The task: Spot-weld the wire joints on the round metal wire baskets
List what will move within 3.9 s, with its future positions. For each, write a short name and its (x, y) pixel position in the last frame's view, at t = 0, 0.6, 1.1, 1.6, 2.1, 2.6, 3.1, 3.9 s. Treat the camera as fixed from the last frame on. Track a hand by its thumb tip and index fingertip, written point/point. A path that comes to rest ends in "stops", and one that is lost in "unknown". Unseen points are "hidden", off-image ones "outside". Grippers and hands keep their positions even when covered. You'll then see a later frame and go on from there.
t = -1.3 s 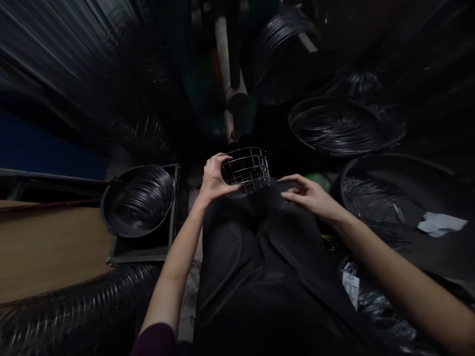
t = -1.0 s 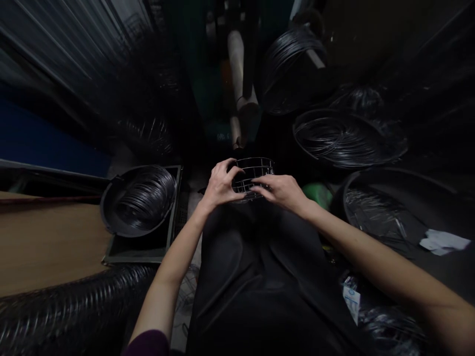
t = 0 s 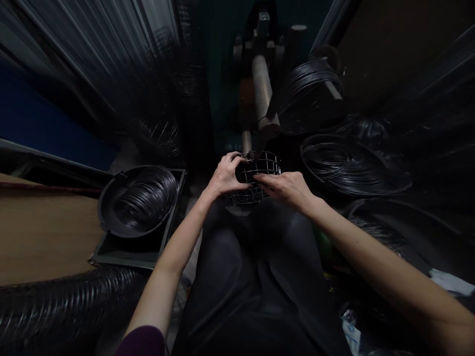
round wire basket: (252, 179) (250, 175) (252, 165) (244, 174) (247, 186) (254, 189) (255, 179) (250, 174)
left hand: (249, 186)/(247, 164) (251, 176)/(245, 150) (248, 168)/(242, 134) (230, 186)/(215, 159) (239, 200)/(240, 175) (244, 202)/(247, 179) (245, 191)/(248, 167) (246, 177)/(243, 152)
right hand: (261, 182)/(253, 176) (264, 170)/(264, 168) (277, 160)/(274, 161) (297, 240)/(291, 240) (283, 221)/(280, 211) (259, 200)/(255, 189) (264, 187)/(253, 179) (264, 171)/(262, 170)

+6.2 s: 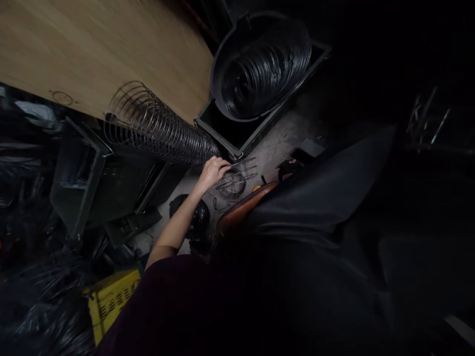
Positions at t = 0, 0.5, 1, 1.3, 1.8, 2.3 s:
round wire grid basket: (429, 121) (429, 121) (429, 121) (426, 204) (472, 202) outside
left hand: (230, 165)/(230, 166) (238, 194)/(236, 191) (274, 155)/(272, 156) (426, 162)/(440, 147) outside unknown

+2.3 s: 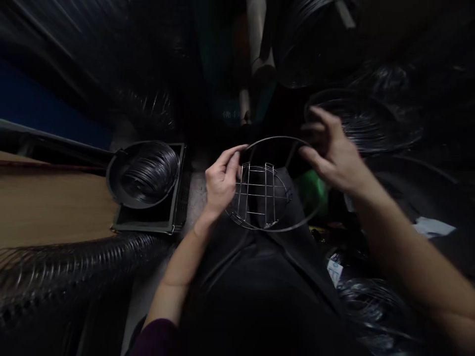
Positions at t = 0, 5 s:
right hand: (291, 153)/(294, 126) (379, 124)/(372, 127)

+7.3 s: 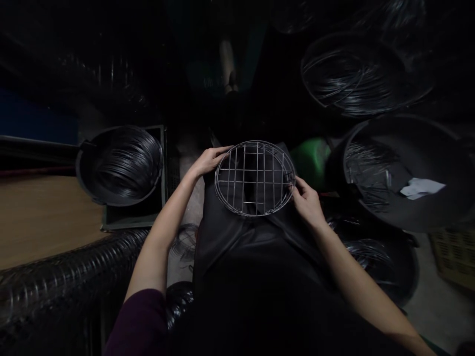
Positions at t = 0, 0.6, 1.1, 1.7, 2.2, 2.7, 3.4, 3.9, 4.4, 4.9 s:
round wire grid basket: (255, 178) (250, 169) (251, 165) (255, 170) (254, 174) (254, 171) (254, 171) (256, 168) (243, 170) (249, 170)
left hand: (231, 154)/(234, 148) (219, 159)/(219, 150) (219, 157)/(221, 149) (221, 164)/(220, 155) (213, 164)/(214, 156) (221, 163)/(221, 152) (223, 162)/(223, 153) (221, 161)/(221, 152) (208, 154)/(206, 140) (234, 144)/(233, 130)
right hand: (287, 184)/(286, 175) (280, 163)/(278, 157) (280, 169)/(278, 160) (271, 206)/(285, 176) (274, 198)/(283, 174) (288, 167)/(284, 156) (288, 181)/(285, 170) (262, 201)/(283, 175) (365, 158)/(358, 153) (357, 153)/(356, 153)

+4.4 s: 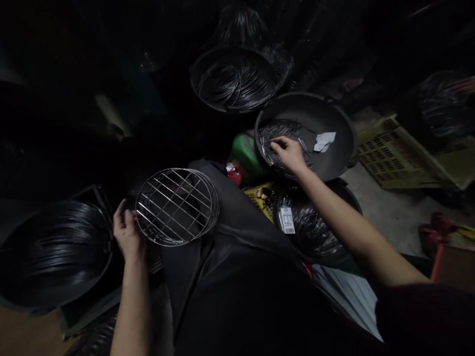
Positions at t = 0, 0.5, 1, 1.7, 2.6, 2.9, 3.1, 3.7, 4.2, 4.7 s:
round wire grid basket: (177, 206) (175, 209) (176, 188) (170, 194) (140, 172) (142, 172) (136, 170) (133, 168) (125, 161) (120, 155)
left hand: (131, 211)/(124, 198) (147, 193)/(147, 176) (172, 211)/(147, 175) (168, 211)/(138, 182) (142, 196)/(116, 166) (143, 195)/(119, 167) (140, 192)/(114, 163) (129, 182)/(100, 152) (120, 170)/(71, 132) (116, 177)/(59, 149)
right hand: (268, 149)/(265, 145) (272, 140)/(272, 140) (258, 135)/(264, 138) (172, 204)/(167, 196) (151, 182)/(140, 182) (154, 182)/(144, 182) (150, 179)/(138, 178) (140, 170)/(131, 169) (130, 152)/(133, 148) (159, 139)/(165, 149)

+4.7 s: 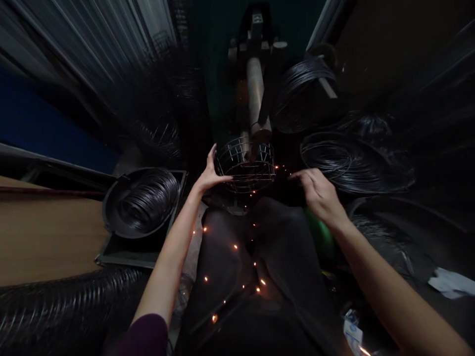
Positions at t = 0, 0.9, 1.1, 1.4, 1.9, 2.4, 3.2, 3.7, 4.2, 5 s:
round wire grid basket: (246, 165) (249, 186) (251, 185) (252, 181) (250, 179) (247, 173) (245, 155) (243, 154) (248, 177) (256, 192)
left hand: (234, 177)/(217, 144) (239, 195)/(242, 170) (243, 194)/(244, 170) (243, 190)/(244, 167) (243, 185)/(242, 161) (242, 172)/(238, 145) (229, 184)/(214, 150) (230, 182)/(215, 149) (230, 192)/(212, 164) (249, 205)/(250, 183)
right hand: (298, 175)/(288, 181) (253, 192)/(249, 184) (258, 192)/(250, 182) (258, 188)/(249, 178) (257, 182)/(252, 174) (261, 168)/(260, 167) (388, 229)/(386, 236) (375, 237)/(383, 237) (372, 227)/(370, 228) (262, 201)/(258, 195)

